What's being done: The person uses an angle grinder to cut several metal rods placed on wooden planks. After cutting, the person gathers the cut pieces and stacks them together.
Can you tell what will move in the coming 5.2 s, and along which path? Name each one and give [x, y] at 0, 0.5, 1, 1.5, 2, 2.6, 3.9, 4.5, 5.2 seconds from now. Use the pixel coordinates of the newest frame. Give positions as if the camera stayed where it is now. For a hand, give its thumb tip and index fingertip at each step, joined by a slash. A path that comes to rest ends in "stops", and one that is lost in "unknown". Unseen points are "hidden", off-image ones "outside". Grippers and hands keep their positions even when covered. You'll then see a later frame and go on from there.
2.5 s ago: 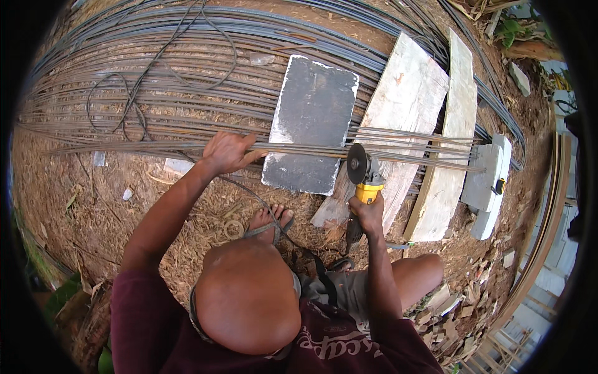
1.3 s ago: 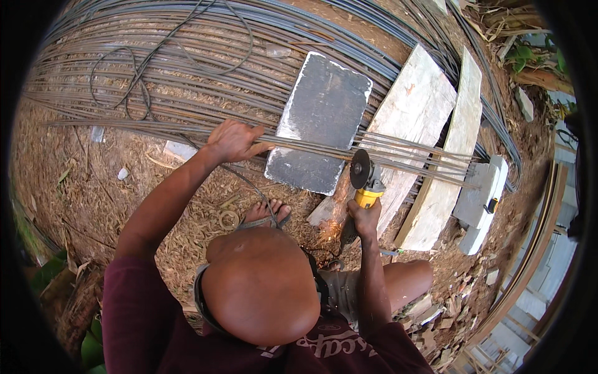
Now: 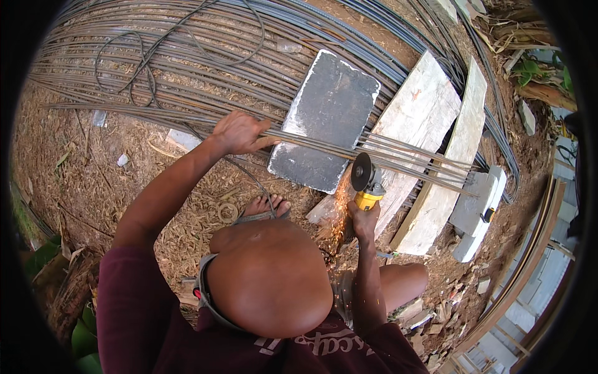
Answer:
right hand: [350, 203]/[359, 197] [350, 197]/[359, 191] [350, 198]/[359, 192] [350, 197]/[360, 190] stops

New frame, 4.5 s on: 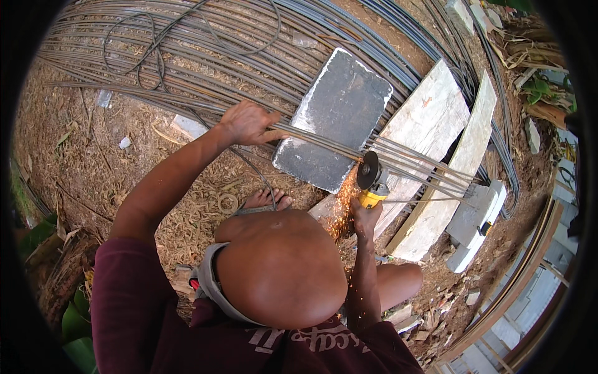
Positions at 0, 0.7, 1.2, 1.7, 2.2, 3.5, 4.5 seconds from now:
yellow and black angle grinder: [369, 198] [369, 199] [371, 195] [371, 195] [371, 197] [372, 196] [395, 195]
small bunch of long steel rods: [211, 110] [211, 109] [211, 110] [211, 110] [211, 109] [210, 110] [207, 99]
left hand: [284, 137]/[265, 123] [283, 137]/[266, 121] [283, 137]/[266, 123] [284, 138]/[267, 123] [283, 137]/[267, 122] [284, 138]/[270, 120] [281, 124]/[267, 107]
right hand: [354, 198]/[363, 191] [354, 199]/[365, 191] [356, 195]/[364, 189] [355, 198]/[365, 190] [357, 199]/[367, 190] [356, 198]/[367, 189] [382, 191]/[391, 187]

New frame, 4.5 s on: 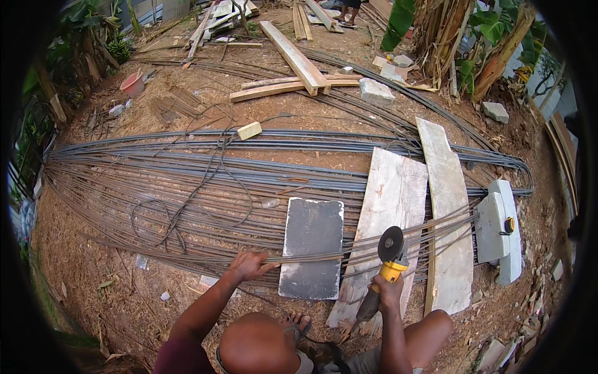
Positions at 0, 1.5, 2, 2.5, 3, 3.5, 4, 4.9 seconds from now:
yellow and black angle grinder: [388, 274] [406, 276] [408, 276] [408, 272] [405, 272] [400, 267] [395, 275] [384, 265]
small bunch of long steel rods: [220, 261] [202, 226] [194, 252] [153, 278] [161, 289] [141, 276] [148, 282] [148, 282]
left hand: [276, 265]/[264, 258] [263, 208]/[248, 202] [270, 240]/[255, 234] [207, 275]/[197, 267] [226, 299]/[218, 296] [174, 286]/[168, 278] [184, 259]/[184, 260] [336, 306]/[331, 289]
right hand: [374, 278]/[383, 271] [392, 278]/[396, 276] [396, 276]/[398, 276] [395, 274]/[397, 273] [396, 271]/[395, 275] [389, 268]/[392, 266] [382, 278]/[383, 278] [373, 260]/[377, 260]

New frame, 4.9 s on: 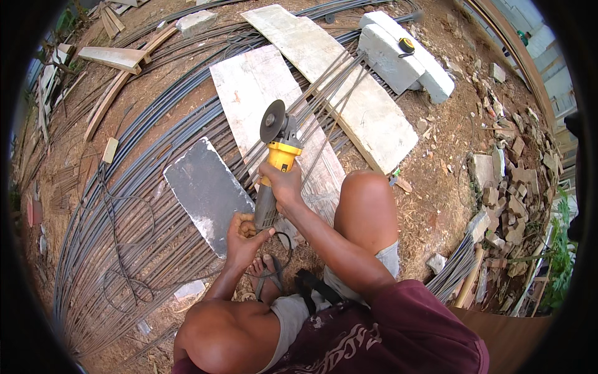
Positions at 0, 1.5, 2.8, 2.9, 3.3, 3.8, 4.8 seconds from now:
yellow and black angle grinder: [279, 161] [114, 225] [131, 200] stops
left hand: [270, 231]/[254, 219] [142, 255]/[141, 258] [151, 224]/[147, 228] [149, 218]/[147, 223] [143, 216]/[136, 219] [149, 221]/[136, 226] [243, 130]/[233, 119]
right hand: [261, 166]/[267, 162] [234, 208]/[226, 203] [265, 187]/[260, 181] [268, 191]/[264, 185] [274, 197]/[269, 193] [264, 202]/[261, 195] [310, 181]/[317, 174]

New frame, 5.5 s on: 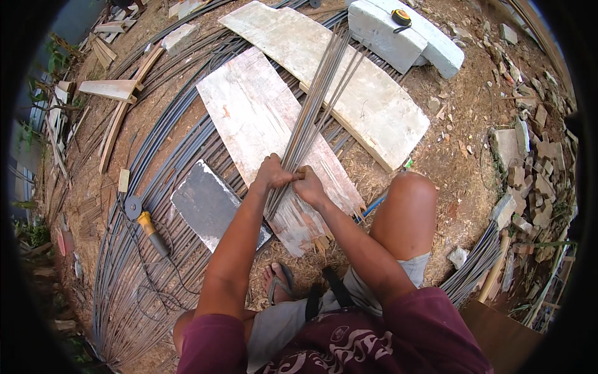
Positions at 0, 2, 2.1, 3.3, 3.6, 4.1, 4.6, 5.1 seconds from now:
thick bundle of short steel rods: [308, 122] [298, 202] [296, 197] [132, 25] [143, 21] [122, 61] [121, 90] [123, 100]
left hand: [297, 178]/[273, 162] [240, 286]/[235, 272] [240, 288]/[234, 273] [190, 178]/[191, 175] [193, 173]/[194, 173] [160, 179]/[152, 169] [160, 209]/[161, 203] [176, 198]/[171, 197]
right hand: [295, 182]/[299, 173] [287, 174]/[292, 189] [287, 173]/[293, 189] [105, 187]/[113, 181] [105, 168]/[114, 165] [100, 193]/[114, 195] [97, 242]/[116, 242] [102, 222]/[119, 220]

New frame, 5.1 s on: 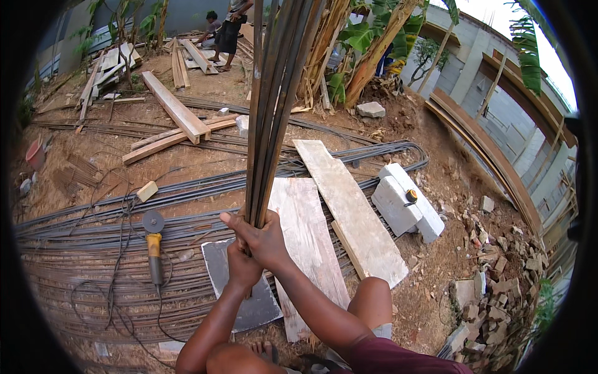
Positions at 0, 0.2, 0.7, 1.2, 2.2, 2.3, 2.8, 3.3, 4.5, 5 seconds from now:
thick bundle of short steel rods: [264, 154] [263, 158] [252, 163] [265, 174] [265, 189] [236, 199] [188, 218] [190, 220] [224, 213] [245, 212]
left hand: [267, 247]/[261, 244] [268, 248]/[261, 244] [264, 251]/[257, 244] [269, 254]/[259, 245] [268, 254]/[260, 247] [261, 256]/[252, 249] [231, 248]/[223, 238] [218, 298]/[210, 287] [361, 366]/[352, 366] [364, 372]/[341, 356]
right hand: [223, 217]/[238, 229] [222, 217]/[236, 227] [215, 223]/[230, 231] [220, 223]/[234, 229] [224, 220]/[235, 227] [215, 220]/[222, 221] [201, 238]/[208, 239] [192, 237]/[190, 229] [199, 217]/[207, 221] [225, 204]/[237, 213]

